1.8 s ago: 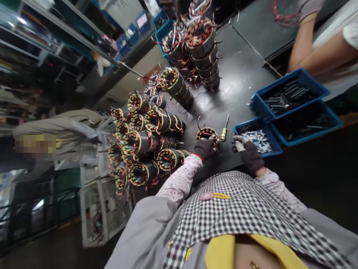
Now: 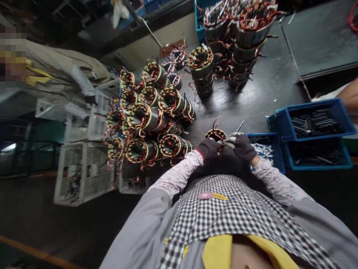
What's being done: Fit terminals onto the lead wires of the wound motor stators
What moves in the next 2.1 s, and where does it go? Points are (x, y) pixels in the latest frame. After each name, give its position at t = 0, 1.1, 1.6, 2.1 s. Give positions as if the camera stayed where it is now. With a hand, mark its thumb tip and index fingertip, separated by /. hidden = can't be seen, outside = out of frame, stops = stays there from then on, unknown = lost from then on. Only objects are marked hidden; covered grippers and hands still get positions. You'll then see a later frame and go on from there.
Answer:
copper-wound motor stator: (215, 140) (213, 139) (204, 133) (196, 129)
right hand: (224, 141)/(222, 142) (217, 124)/(214, 123) (246, 146)/(244, 143) (223, 144)/(221, 142)

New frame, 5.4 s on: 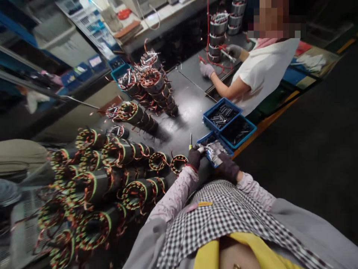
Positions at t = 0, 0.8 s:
right hand: (214, 154)/(209, 149) (220, 144)/(216, 141)

